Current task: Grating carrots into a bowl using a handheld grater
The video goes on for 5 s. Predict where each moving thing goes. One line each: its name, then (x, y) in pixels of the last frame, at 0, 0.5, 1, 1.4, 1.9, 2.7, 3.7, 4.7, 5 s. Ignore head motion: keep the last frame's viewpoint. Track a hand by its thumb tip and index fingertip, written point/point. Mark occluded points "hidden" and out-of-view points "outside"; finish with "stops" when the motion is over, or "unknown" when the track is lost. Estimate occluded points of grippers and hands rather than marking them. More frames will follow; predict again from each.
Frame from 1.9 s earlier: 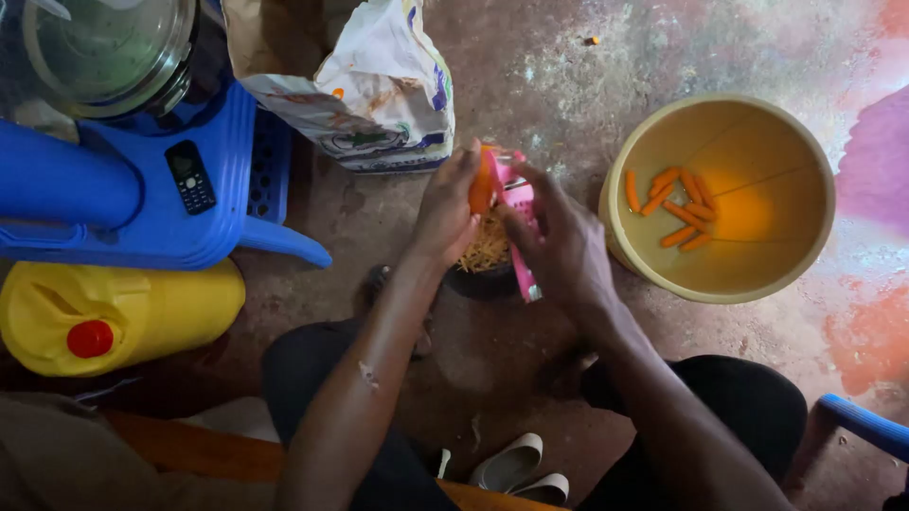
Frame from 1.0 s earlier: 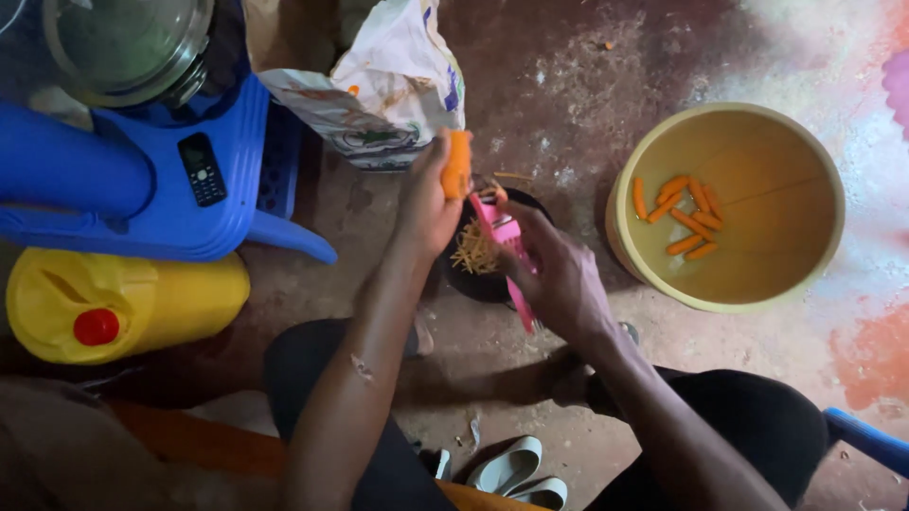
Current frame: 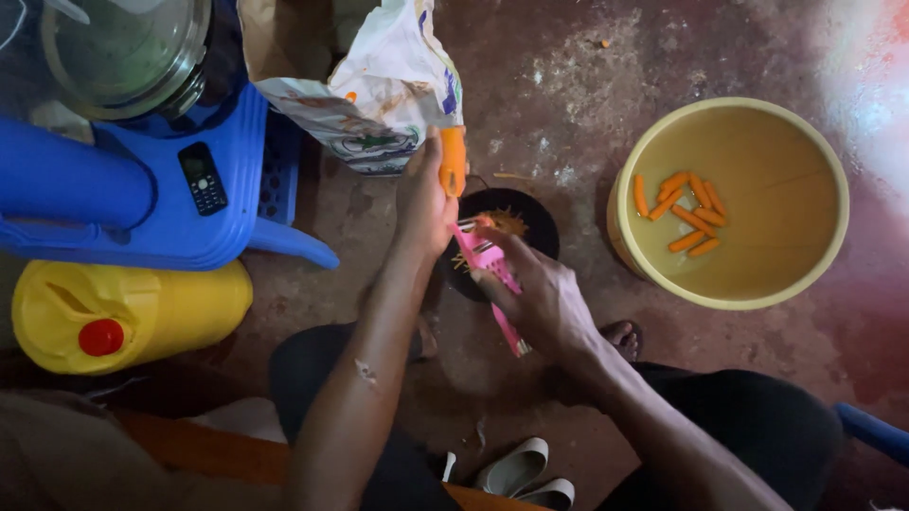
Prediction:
short thick carrot: (452, 162) (489, 188) (456, 159) (482, 177) (484, 167) (489, 182) (483, 174) (484, 180) (494, 191)
pink handheld grater: (491, 281) (530, 224) (494, 277) (519, 231) (511, 246) (536, 222) (528, 224) stops
left hand: (433, 130)/(459, 127) (483, 152)/(502, 166) (435, 123)/(468, 128) (468, 147)/(492, 154) (467, 134)/(487, 143) (489, 148)/(507, 153) (484, 143)/(502, 136) (477, 147)/(502, 148) (497, 157)/(507, 160)
right hand: (472, 276)/(480, 232) (514, 219)/(527, 166) (474, 271)/(482, 224) (500, 228)/(512, 175) (496, 233)/(508, 187) (516, 213)/(533, 162) (508, 216)/(523, 162) (509, 222)/(524, 169) (507, 213)/(523, 169)

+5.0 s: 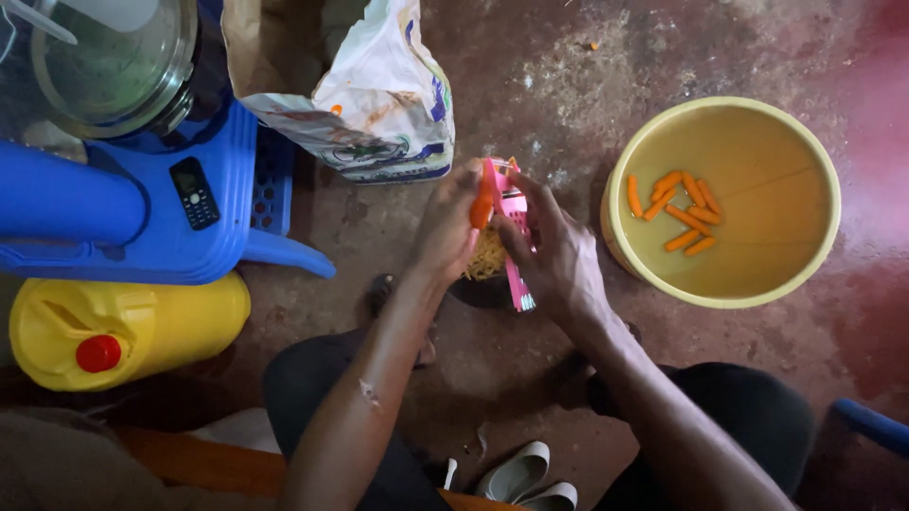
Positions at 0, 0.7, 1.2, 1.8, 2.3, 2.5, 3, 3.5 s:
short thick carrot: (481, 199) (445, 170) (448, 171) (449, 183) (451, 179) (450, 180) (450, 173) (475, 222)
pink handheld grater: (511, 231) (494, 264) (490, 277) (497, 271) (511, 261) (510, 257) (484, 275) (532, 237)
left hand: (484, 165)/(494, 167) (428, 142)/(445, 136) (437, 144)/(440, 141) (433, 141)/(441, 151) (444, 157)/(445, 140) (445, 157)/(445, 140) (440, 153)/(438, 138) (476, 182)/(488, 186)
right hand: (493, 221)/(508, 177) (482, 262)/(485, 211) (471, 271)/(479, 226) (475, 268)/(486, 218) (497, 253)/(507, 209) (497, 249)/(509, 207) (494, 295)/(495, 258) (524, 244)/(536, 217)

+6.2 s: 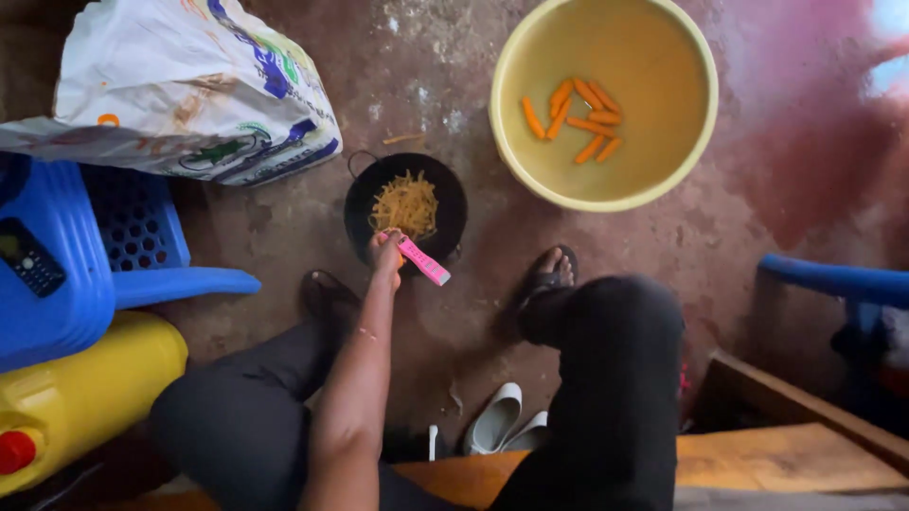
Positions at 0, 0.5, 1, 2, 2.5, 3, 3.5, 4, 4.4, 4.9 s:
short thick carrot: (396, 258) (399, 243) (396, 268) (391, 288) (317, 256) (305, 257) (288, 292) (319, 274) (287, 277) (230, 289)
pink handheld grater: (420, 258) (422, 241) (435, 279) (570, 425) stops
blue-handled knife: hidden hidden (902, 273) (543, 371) (419, 360) (371, 388) (492, 329) (490, 353) (451, 363) (372, 345)
left hand: (401, 230)/(396, 232) (399, 211)/(396, 213) (404, 229)/(404, 211) (359, 256)/(400, 235) (301, 227)/(329, 198) (290, 228)/(308, 201) (282, 266)/(301, 250) (307, 252)/(332, 226) (255, 246)/(285, 223) (165, 275)/(206, 236)

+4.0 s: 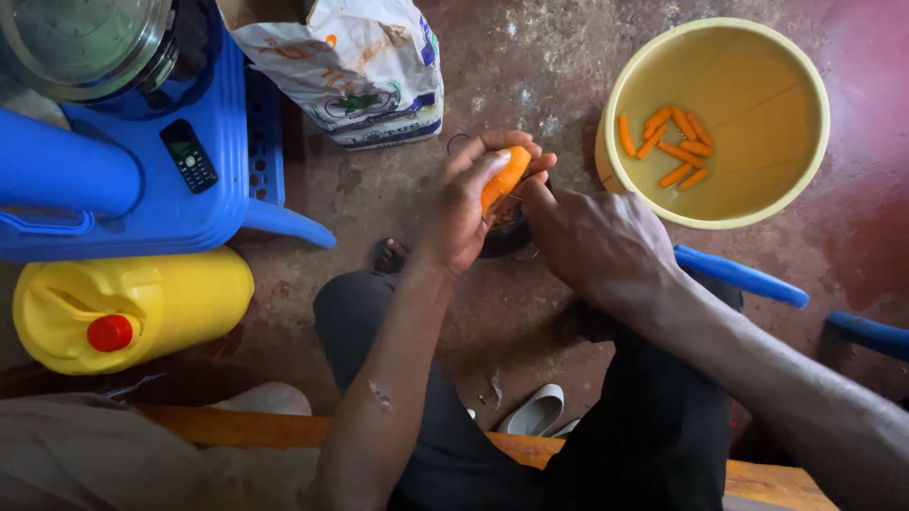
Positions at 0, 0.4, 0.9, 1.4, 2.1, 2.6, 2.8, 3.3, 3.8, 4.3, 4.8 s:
short thick carrot: (504, 177) (492, 168) (466, 157) (477, 135) (468, 140) (469, 164) (472, 163) (475, 171) (472, 168) (443, 158) (466, 169)
blue-handled knife: (665, 251) (631, 252) (562, 229) (576, 224) (584, 287) (546, 282) (547, 284) (561, 286) (553, 277) (528, 259) (531, 279)
left hand: (505, 154)/(527, 138) (485, 131)/(507, 120) (439, 126)/(467, 107) (471, 126)/(501, 82) (482, 148)/(461, 98) (458, 138)/(464, 148) (462, 145)/(465, 150) (473, 148)/(475, 149) (484, 144)/(479, 142) (457, 139)/(459, 116) (492, 126)/(502, 116)
right hand: (544, 218)/(541, 197) (504, 214)/(522, 199) (475, 203)/(494, 218) (502, 181)/(529, 209) (511, 160)/(516, 205) (489, 168)/(498, 210) (493, 172)/(498, 215) (500, 168)/(506, 226) (502, 157)/(499, 219) (547, 145)/(513, 205) (517, 183)/(510, 182)

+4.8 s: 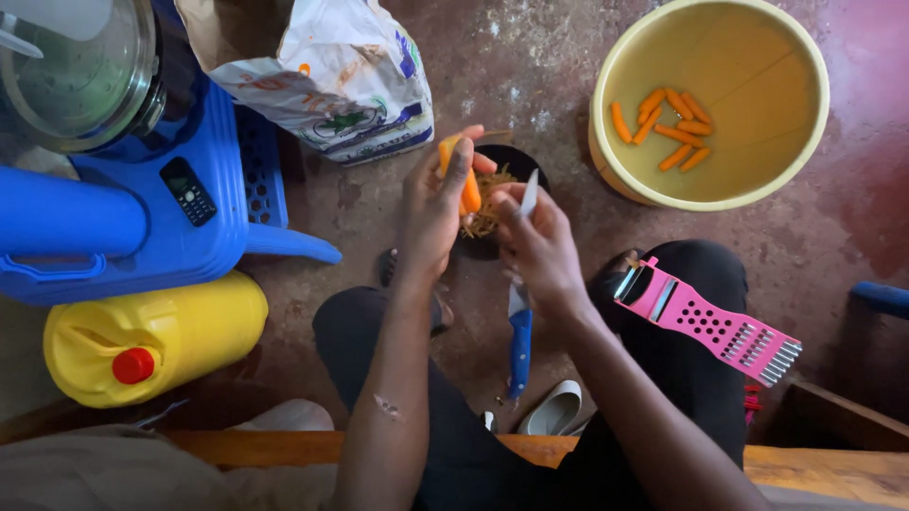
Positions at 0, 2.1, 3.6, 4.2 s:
short thick carrot: (462, 175) (714, 121) stops
pink handheld grater: (707, 322) (570, 190) (617, 99) (629, 97)
left hand: (464, 141)/(476, 129) (524, 167)/(521, 174) (531, 266)/(530, 261) (578, 256)/(573, 247)
right hand: (496, 194)/(491, 192) outside (580, 158)/(610, 131) (596, 136)/(617, 69)

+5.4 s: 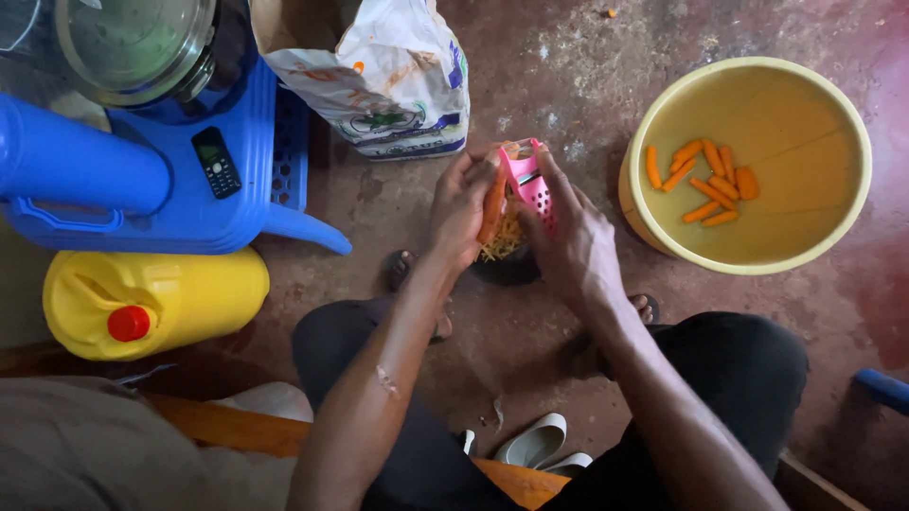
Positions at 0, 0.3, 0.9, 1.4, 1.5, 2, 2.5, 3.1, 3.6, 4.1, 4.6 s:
pink handheld grater: (537, 197) (506, 246) (561, 194) (521, 214) (514, 235) (550, 199) (532, 207) (502, 258) (561, 185) (513, 224) (523, 222)
long slender carrot: (493, 200) (461, 147) (504, 175) (497, 157) (478, 136) (497, 164) (501, 179) (446, 136) (502, 170) (487, 149) (484, 154)
left hand: (499, 162)/(502, 154) (446, 116)/(454, 117) (503, 139)/(508, 140) (484, 126)/(491, 133) (466, 106)/(471, 112) (493, 132)/(499, 128) (496, 139)/(502, 146) (427, 99)/(435, 95) (503, 129)/(514, 136) (479, 114)/(485, 120) (477, 114)/(488, 118)
right hand: (514, 204)/(539, 147) (485, 249)/(496, 188) (538, 199)/(567, 129) (505, 215)/(523, 156) (490, 237)/(502, 175) (527, 208)/(552, 136) (518, 195)/(539, 136) (473, 263)/(481, 205) (538, 184)/(567, 121) (495, 225)/(506, 165) (498, 228)/(511, 158)

